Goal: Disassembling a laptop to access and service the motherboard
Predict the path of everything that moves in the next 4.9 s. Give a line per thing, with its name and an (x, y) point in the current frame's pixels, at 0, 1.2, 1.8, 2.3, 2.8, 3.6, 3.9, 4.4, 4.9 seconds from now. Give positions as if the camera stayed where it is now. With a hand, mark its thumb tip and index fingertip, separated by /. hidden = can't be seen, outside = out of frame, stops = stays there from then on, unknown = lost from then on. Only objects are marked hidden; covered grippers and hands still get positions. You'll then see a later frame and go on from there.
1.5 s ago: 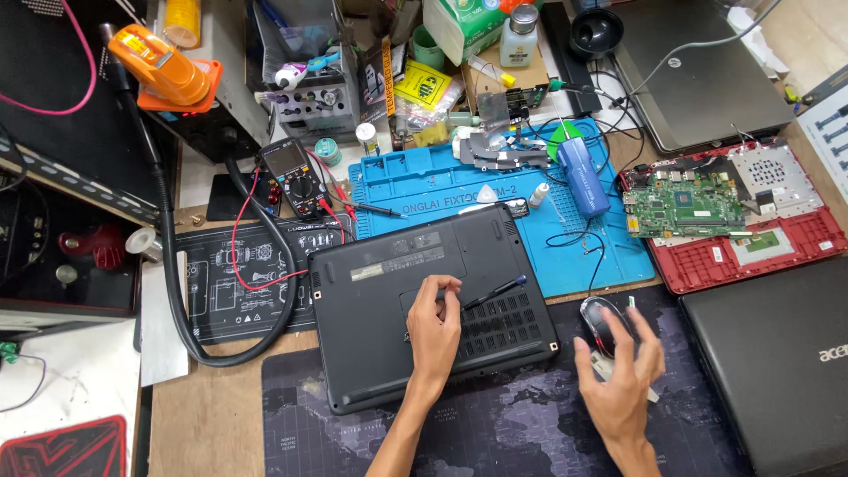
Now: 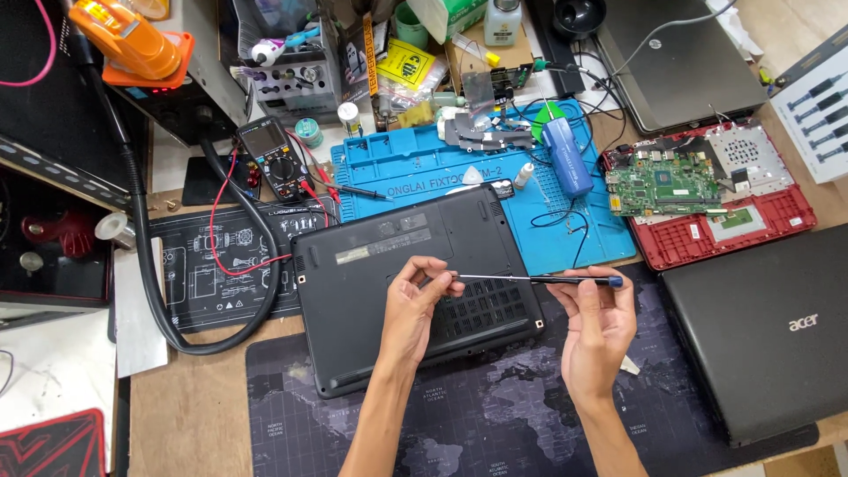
black laptop with vented underside: (415, 286) (415, 286) (415, 286) (415, 286) (415, 286) (415, 286) (415, 286) (422, 290) (426, 329)
black screwdriver with blue cap: (541, 278) (552, 244) (547, 243) (542, 245) (546, 249) (527, 246) (457, 194) (423, 198) (452, 229)
left hand: (449, 272)/(443, 266) (515, 295)/(498, 253) (514, 295)/(497, 253) (514, 295)/(498, 254) (496, 317)/(490, 278) (466, 383)/(488, 372) (440, 388)/(451, 365) (431, 385)/(446, 364) (396, 400)/(381, 381)
right hand: (588, 284)/(590, 274) (539, 247)/(579, 233) (562, 241)/(578, 231) (555, 237)/(574, 231) (557, 247)/(590, 243) (528, 240)/(561, 227) (454, 205)/(442, 183) (404, 208)/(435, 204) (423, 248)/(457, 240)

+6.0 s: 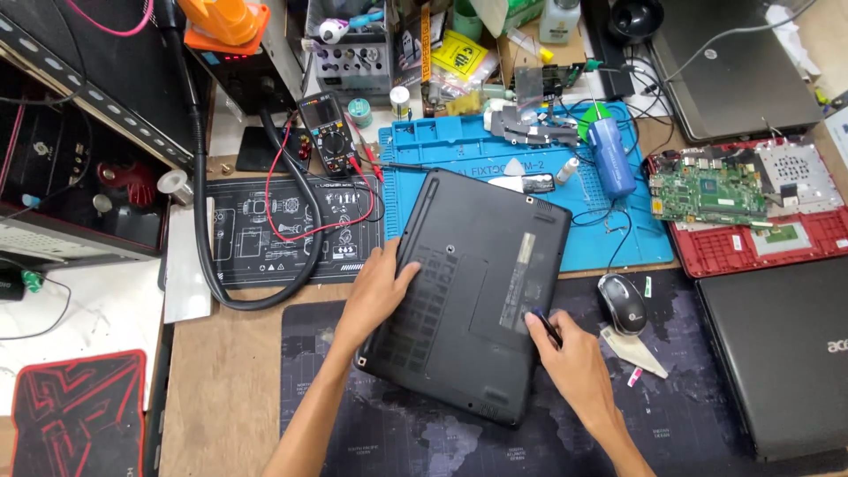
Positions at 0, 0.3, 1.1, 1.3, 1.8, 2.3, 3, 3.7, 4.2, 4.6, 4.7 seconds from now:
black screwdriver with blue cap: (551, 334) (552, 326) (529, 250) (525, 257) (528, 247) (520, 250) (518, 253) (507, 235) (466, 232) stops
left hand: (415, 263)/(399, 240) (421, 263)/(401, 245) (422, 134)/(425, 128) (421, 132)/(426, 128) (433, 132)/(431, 133) (440, 258)/(437, 257) (442, 261)/(445, 254) (417, 245)/(424, 231) (424, 247)/(429, 231) stops
right hand: (530, 321)/(559, 349) (529, 320)/(564, 346) (572, 228)/(540, 245) (564, 236)/(533, 252) (567, 239)/(546, 245) (564, 241)/(544, 243) (556, 247)/(546, 245) (519, 234)/(556, 220) (474, 230)/(482, 210) (467, 228)/(479, 216) (460, 234)/(483, 224)

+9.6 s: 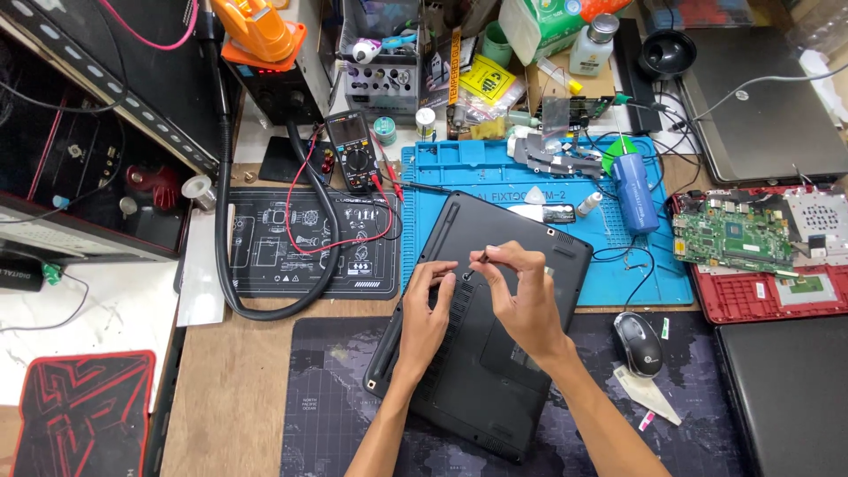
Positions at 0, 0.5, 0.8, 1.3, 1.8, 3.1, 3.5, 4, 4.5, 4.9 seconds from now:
black screwdriver with blue cap: (478, 262) (539, 256) (539, 271) (537, 270) (536, 272) (530, 268) (528, 259) (528, 255) stops
left hand: (448, 273)/(457, 264) (446, 264)/(455, 258) (447, 190)/(451, 189) (452, 153)/(449, 139) (449, 155)/(446, 143) (438, 158)/(439, 157) (437, 155)/(440, 151) (434, 150)/(441, 148) (452, 255)/(451, 253) (453, 264)/(460, 258)
right hand: (477, 265)/(490, 249) (551, 242)/(587, 213) (541, 240)/(548, 214) (539, 242)/(547, 218) (537, 243)/(545, 219) (548, 244)/(540, 236) (553, 240)/(551, 233) (556, 240)/(556, 235) (561, 244)/(568, 238) (565, 245)/(572, 239)

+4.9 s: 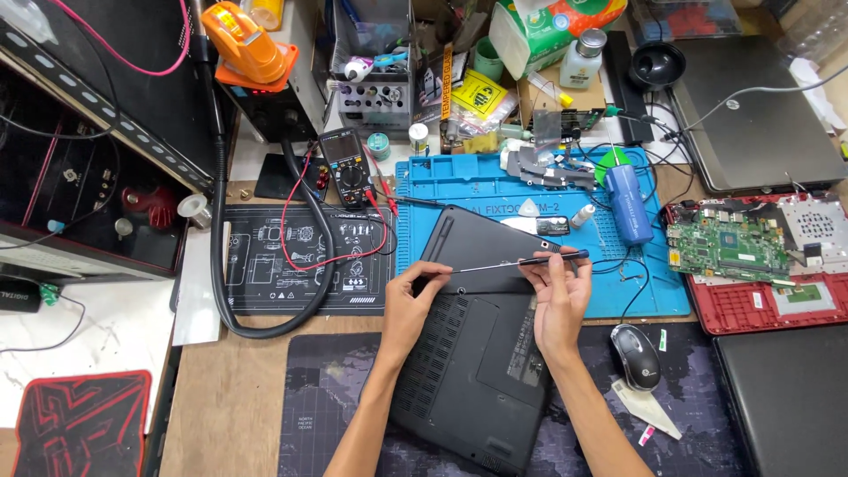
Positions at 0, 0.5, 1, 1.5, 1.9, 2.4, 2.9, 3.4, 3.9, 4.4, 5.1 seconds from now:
black laptop with vented underside: (478, 338) (478, 338) (476, 336) (467, 336) (458, 339) stops
black screwdriver with blue cap: (523, 261) (521, 263) (517, 261) (434, 256) (413, 248) (416, 248) (420, 248) (418, 237) (415, 235) stops
left hand: (447, 277)/(453, 272) (451, 277)/(455, 272) (401, 279)/(408, 247) (373, 284)/(389, 268) (377, 283)/(391, 267) (382, 284)/(393, 269) stops
right hand: (558, 257)/(566, 250) (554, 256)/(561, 253) (549, 253)/(590, 236) (441, 260)/(461, 239) (418, 253)/(418, 232) (408, 253)/(431, 230) (416, 250)/(433, 239) (422, 239)/(427, 228) (415, 239)/(419, 227) (410, 248)/(425, 230) (416, 238)/(416, 222)

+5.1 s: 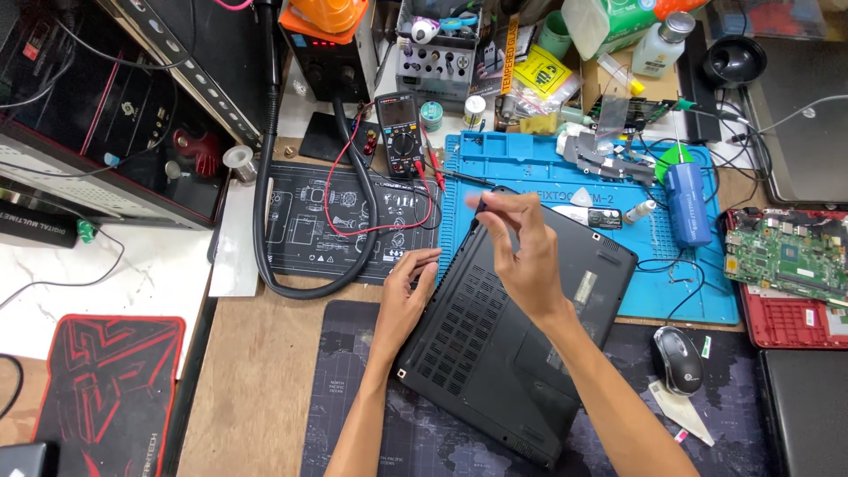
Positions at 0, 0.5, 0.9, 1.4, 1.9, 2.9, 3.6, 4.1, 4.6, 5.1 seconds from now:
black screwdriver with blue cap: (478, 212) (481, 216) (479, 211) (480, 220) (476, 217) (477, 217) (474, 221) (475, 215) (472, 217) (510, 255)
left hand: (434, 264)/(443, 248) (434, 264)/(443, 249) (434, 263)/(444, 248) (434, 263)/(444, 249) (435, 264)/(444, 250) (435, 264)/(444, 250) (434, 265)/(444, 249) (435, 265)/(443, 251) (434, 264)/(444, 250) (476, 275)/(480, 255)
right hand: (482, 215)/(485, 199) (472, 224)/(492, 205) (478, 211)/(481, 198) (477, 220)/(494, 210) (475, 220)/(481, 206) (479, 217)/(479, 203) (477, 220)/(478, 211) (482, 214)/(484, 198) (473, 218)/(475, 197) (505, 261)/(554, 246)

